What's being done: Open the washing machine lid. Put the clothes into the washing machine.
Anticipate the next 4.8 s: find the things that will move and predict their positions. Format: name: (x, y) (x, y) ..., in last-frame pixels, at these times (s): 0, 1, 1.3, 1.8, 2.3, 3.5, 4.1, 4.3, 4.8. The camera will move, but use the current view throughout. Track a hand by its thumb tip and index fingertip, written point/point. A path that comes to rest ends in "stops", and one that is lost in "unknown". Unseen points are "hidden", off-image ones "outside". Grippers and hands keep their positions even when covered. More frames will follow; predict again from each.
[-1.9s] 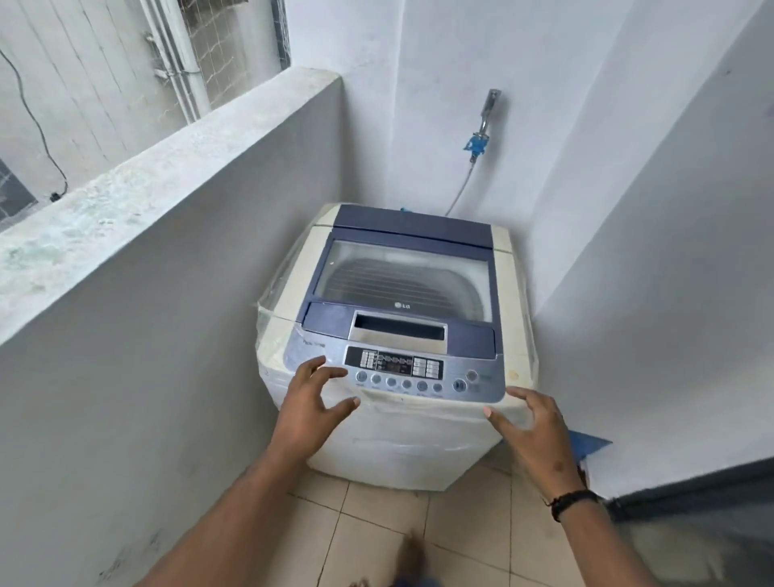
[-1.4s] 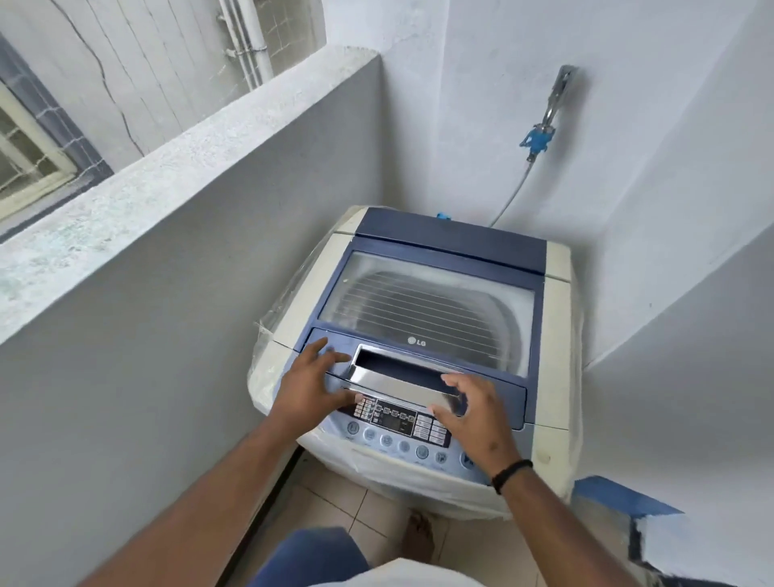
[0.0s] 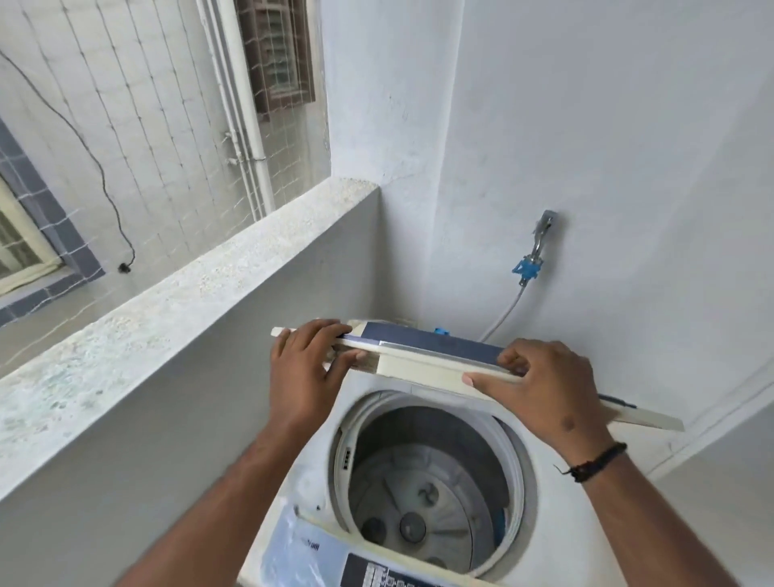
washing machine lid: (438, 358) (458, 319) (456, 315) (455, 315) (456, 314) stops
left hand: (353, 348)/(346, 332) (394, 258)/(372, 219) (396, 272)/(374, 220) (392, 280)/(380, 235) (386, 286)/(374, 239) (350, 409)/(350, 397) (346, 507)/(345, 506) (365, 532)/(365, 532) outside
right hand: (468, 378)/(500, 371) (543, 316)/(593, 261) (537, 308)/(580, 256) (532, 304)/(563, 257) (527, 311)/(571, 264) (513, 443)/(516, 435) outside outside outside

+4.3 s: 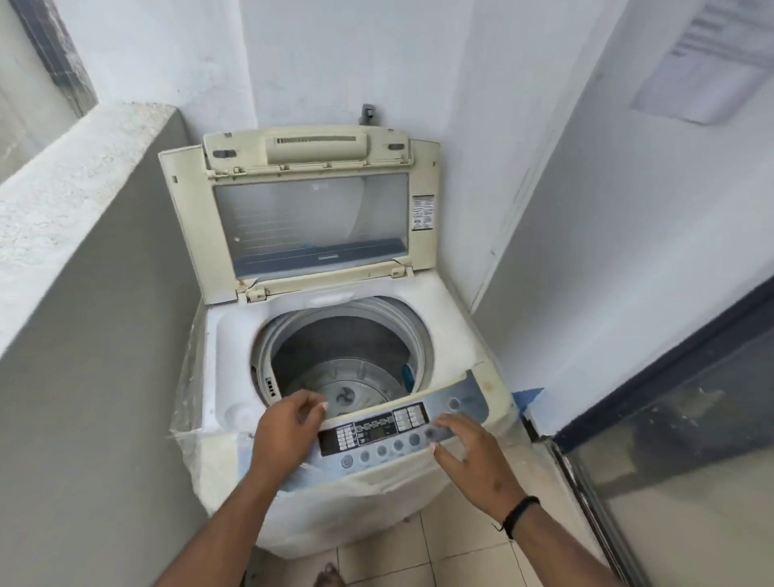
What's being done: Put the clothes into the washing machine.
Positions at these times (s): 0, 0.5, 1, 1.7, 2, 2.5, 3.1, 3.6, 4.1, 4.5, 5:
left hand: (324, 404)/(323, 406) outside outside outside outside outside outside outside outside outside outside
right hand: (434, 447)/(432, 423) outside outside outside outside outside outside outside outside outside outside

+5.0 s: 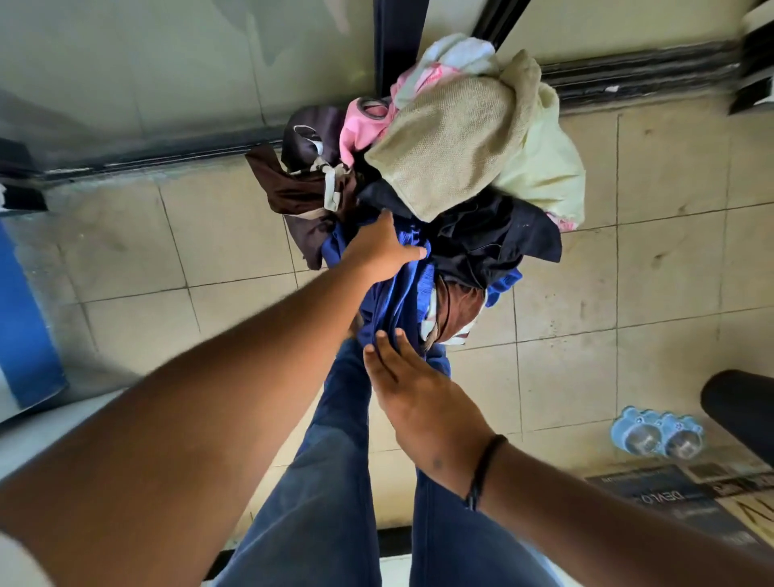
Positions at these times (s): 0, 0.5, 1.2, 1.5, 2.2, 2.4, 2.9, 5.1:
blue curtain with eyelets: (397, 297) (357, 272) (387, 303) (383, 301) (381, 321) (396, 329) (341, 379) hidden
left hand: (425, 249)/(393, 224) (409, 343)/(398, 333) (375, 271)/(378, 243) (392, 262)/(403, 236) (374, 372)/(412, 344) (356, 349)/(391, 329) (380, 279)/(374, 274) unknown
right hand: (410, 397)/(381, 360) (372, 279)/(383, 235) (406, 282)/(404, 256) (393, 342)/(376, 310) (368, 284)/(370, 234) (382, 269)/(369, 252) (404, 392)/(401, 398) unknown

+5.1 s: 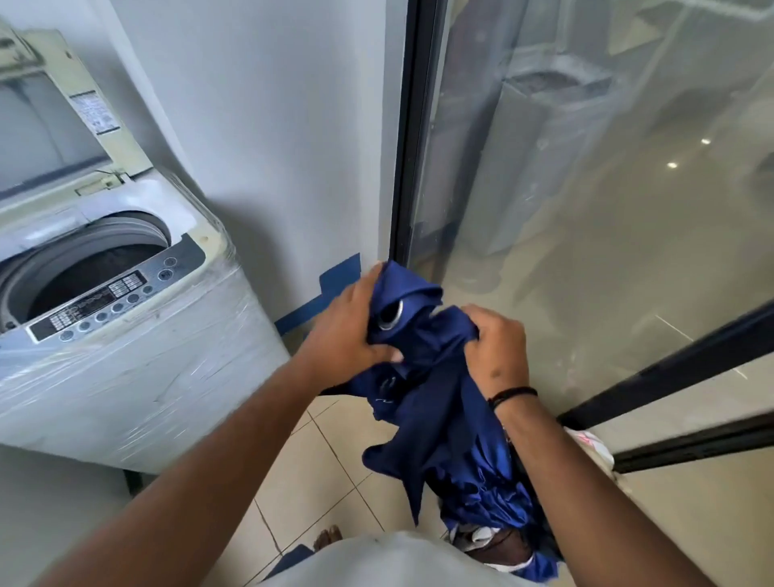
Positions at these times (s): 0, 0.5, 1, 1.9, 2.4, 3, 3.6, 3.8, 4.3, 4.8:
blue curtain with eyelets: (429, 387) (424, 409) (426, 329) (336, 379) (345, 354) (327, 352) (310, 352) (330, 359) (326, 345) (300, 328)
left hand: (403, 355)/(382, 269) (423, 337)/(441, 326) (431, 234)/(414, 216) (389, 321)/(374, 284) (355, 292)/(367, 276) (309, 327)/(326, 308) (326, 320)/(334, 267) (329, 330)/(341, 308) (321, 307)/(340, 290) (326, 313)/(293, 227)
right hand: (477, 337)/(456, 316) (442, 413)/(465, 284) (446, 361)/(472, 319) (404, 314)/(356, 280) unknown

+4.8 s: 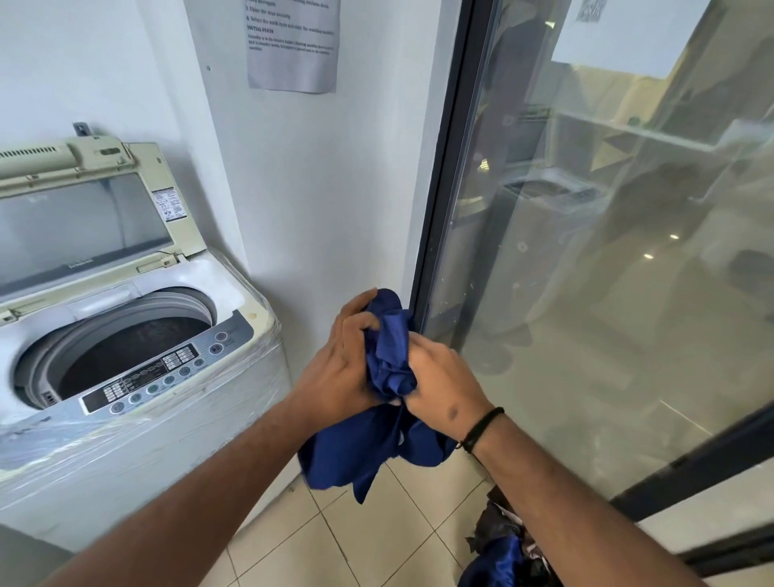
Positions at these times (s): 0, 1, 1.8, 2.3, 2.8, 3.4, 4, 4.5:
blue curtain with eyelets: (381, 405) (275, 298) (139, 329) (85, 340) (121, 356) (156, 396) (167, 408) (150, 362)
left hand: (405, 391)/(381, 314) (261, 310)/(275, 300) unknown
right hand: (399, 375)/(386, 344) (310, 315)/(284, 252) unknown

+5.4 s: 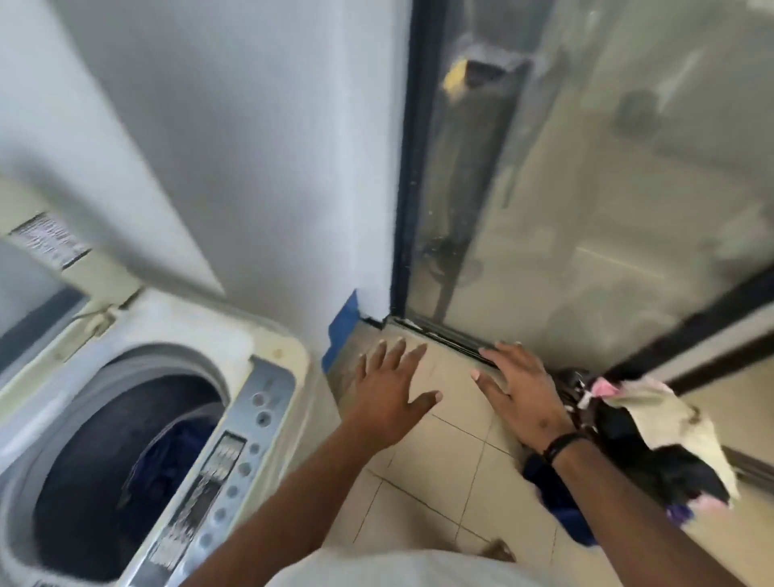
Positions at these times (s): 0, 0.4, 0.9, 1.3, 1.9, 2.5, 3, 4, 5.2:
beige towel: (659, 418) (659, 418) (659, 418) (659, 418) (656, 407) (663, 439) (660, 442) (671, 402) (428, 367)
left hand: (442, 389)/(426, 340) (649, 446)/(644, 393) (687, 467)/(679, 426) (649, 455)/(632, 441) (664, 429)/(664, 438) (657, 448)/(661, 456) (626, 408)/(621, 413) (611, 344)/(612, 321) (428, 299)/(456, 278)
right hand: (479, 370)/(481, 350) (678, 438)/(684, 420) (737, 481)/(758, 471) (691, 461)/(711, 449) (685, 416)/(689, 423) (707, 425)/(700, 432) (732, 410)/(698, 407) outside (450, 302)/(416, 228)

